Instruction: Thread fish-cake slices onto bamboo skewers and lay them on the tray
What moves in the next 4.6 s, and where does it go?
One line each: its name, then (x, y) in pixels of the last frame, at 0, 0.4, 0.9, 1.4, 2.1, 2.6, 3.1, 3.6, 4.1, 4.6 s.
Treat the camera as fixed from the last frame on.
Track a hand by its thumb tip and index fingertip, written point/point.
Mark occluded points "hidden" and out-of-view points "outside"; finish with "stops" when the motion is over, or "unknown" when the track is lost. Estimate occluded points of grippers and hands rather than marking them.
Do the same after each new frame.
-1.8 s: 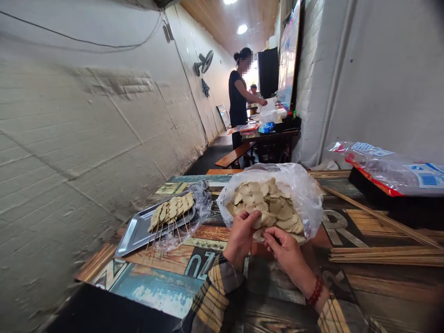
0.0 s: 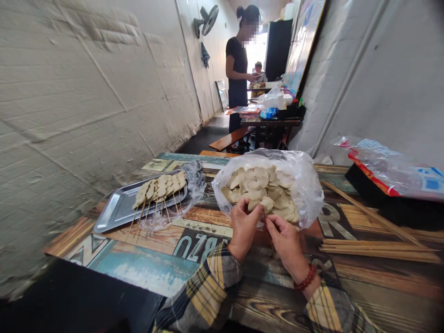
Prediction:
bamboo skewer loaded with fish-cake slices: (258, 203) (258, 201) (256, 202) (256, 201) (243, 206) (241, 204) (243, 204) (243, 203) (243, 203) (250, 200)
left hand: (262, 206)/(256, 209) (261, 204)/(256, 205) (264, 206)/(259, 202) (260, 202)/(256, 197) (240, 193)/(234, 189) (232, 190)/(232, 190) (240, 194)/(235, 189) (242, 196)/(234, 189) (240, 194)/(235, 189) (253, 202)/(244, 189)
right hand: (265, 218)/(261, 223) (264, 220)/(261, 225) (261, 221)/(260, 229) (261, 221)/(260, 228) (255, 230)/(255, 236) (257, 230)/(256, 236) (260, 228)/(258, 234) (259, 228)/(257, 234) (259, 229)/(257, 234) (261, 225)/(260, 231)

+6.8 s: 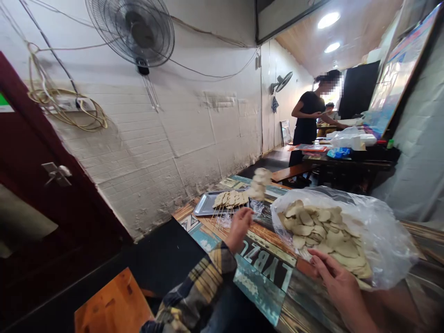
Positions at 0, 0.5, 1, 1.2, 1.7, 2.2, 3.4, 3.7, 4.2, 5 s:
bamboo skewer loaded with fish-cake slices: (258, 186) (214, 196) (218, 200) (218, 199) (221, 195) stops
left hand: (251, 212)/(253, 215) (207, 210)/(210, 213) (209, 212)/(211, 212) (210, 216)/(212, 212) unknown

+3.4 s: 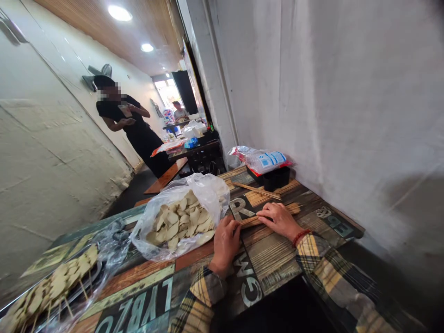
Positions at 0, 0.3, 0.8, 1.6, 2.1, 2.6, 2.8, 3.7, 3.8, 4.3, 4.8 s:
bamboo skewer: hidden hidden hidden (179, 235) (199, 262) (205, 239) (209, 236) (207, 240) (206, 241) (199, 247) (199, 249)
fish-cake slice: hidden hidden hidden hidden hidden hidden hidden (169, 242) (170, 241) (174, 234) (175, 237)
left hand: (240, 225)/(241, 227) (239, 226)/(240, 230) (238, 232)/(241, 232) (154, 284)/(157, 294) (191, 296)/(191, 302) (169, 243)/(172, 242) (175, 242)/(173, 240) (172, 249)/(172, 247) (172, 247)/(170, 248) (173, 239)/(176, 237) (174, 239)/(176, 236)
right hand: (260, 218)/(258, 216) (260, 219)/(257, 216) (263, 222)/(259, 219) (266, 220)/(265, 214) (203, 227)/(202, 222) (201, 242)/(201, 239) (205, 238)/(204, 235) (201, 241)/(201, 239) (200, 242)/(199, 240) (198, 252)/(194, 247) (197, 253)/(194, 246)

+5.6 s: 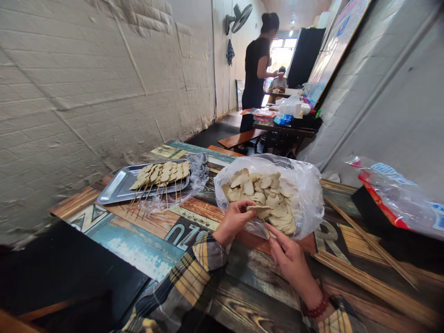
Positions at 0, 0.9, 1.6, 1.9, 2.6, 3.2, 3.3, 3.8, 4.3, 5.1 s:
bamboo skewer: (269, 233) (270, 231) (266, 231) (267, 230) (269, 230) (269, 230) (270, 231) (272, 235) (278, 238) (274, 238)
fish-cake slice: (260, 209) (261, 211) (259, 213) (261, 214) (265, 213) (266, 214) (267, 214) (271, 218) (277, 221) (275, 220)
left hand: (261, 211)/(258, 209) (261, 213)/(257, 212) (259, 211)/(254, 216) (262, 213)/(258, 219) (261, 211)/(260, 215) (259, 212)/(262, 215) (260, 212)/(262, 216) (265, 217)/(265, 224) (272, 214)/(269, 213) (271, 213)/(265, 220)
right hand: (270, 237)/(262, 224) (271, 236)/(263, 225) (269, 238)/(261, 228) (269, 238)/(261, 227) (270, 237)/(263, 225) (269, 236)/(262, 229) (269, 235)/(263, 231) (270, 233)/(267, 235) (274, 231)/(271, 235) (272, 233)/(268, 239)

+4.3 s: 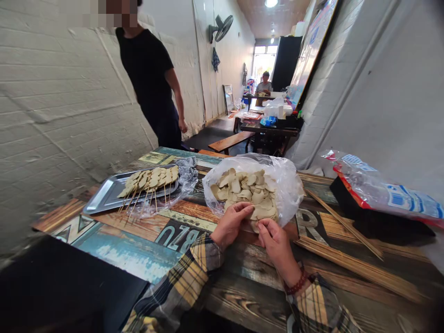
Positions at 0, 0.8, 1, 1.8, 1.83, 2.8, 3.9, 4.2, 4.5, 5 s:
fish-cake slice: hidden hidden hidden (222, 196) (222, 195) (238, 196) (239, 197) (241, 198) (243, 200) (244, 202)
left hand: (254, 208)/(254, 208) (253, 207)/(249, 215) (255, 208)/(251, 217) (220, 195)/(222, 191) (218, 195)/(221, 190) (233, 194)/(231, 193) (241, 200)/(237, 196) (241, 201)/(238, 199) stops

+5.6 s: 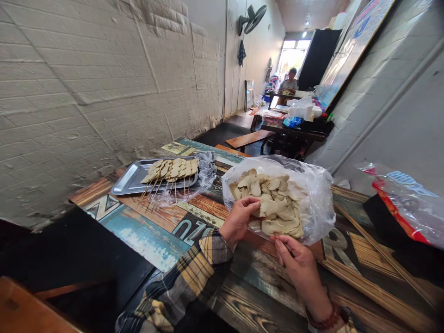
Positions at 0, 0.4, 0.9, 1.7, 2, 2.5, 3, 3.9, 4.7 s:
bamboo skewer: (275, 237) (275, 236) (276, 235) (277, 236) (278, 237) (285, 241) (283, 240) (279, 237) (273, 237)
fish-cake slice: (267, 207) (269, 210) (270, 210) (270, 210) (271, 211) (276, 210) (273, 214) (274, 214) (269, 209)
left hand: (264, 204)/(260, 204) (267, 206)/(263, 207) (266, 206)/(263, 206) (265, 209)/(263, 208) (266, 210)/(263, 209) (273, 211)/(271, 208) (273, 215)/(269, 212) (271, 210)/(272, 214) (268, 206)/(269, 210)
right hand: (275, 240)/(269, 242) (275, 240)/(270, 242) (276, 239)/(270, 241) (276, 238)/(271, 241) (276, 237)/(271, 240) (282, 234)/(277, 239) (281, 234)/(276, 240) (279, 236)/(271, 240) (275, 240)/(270, 246)

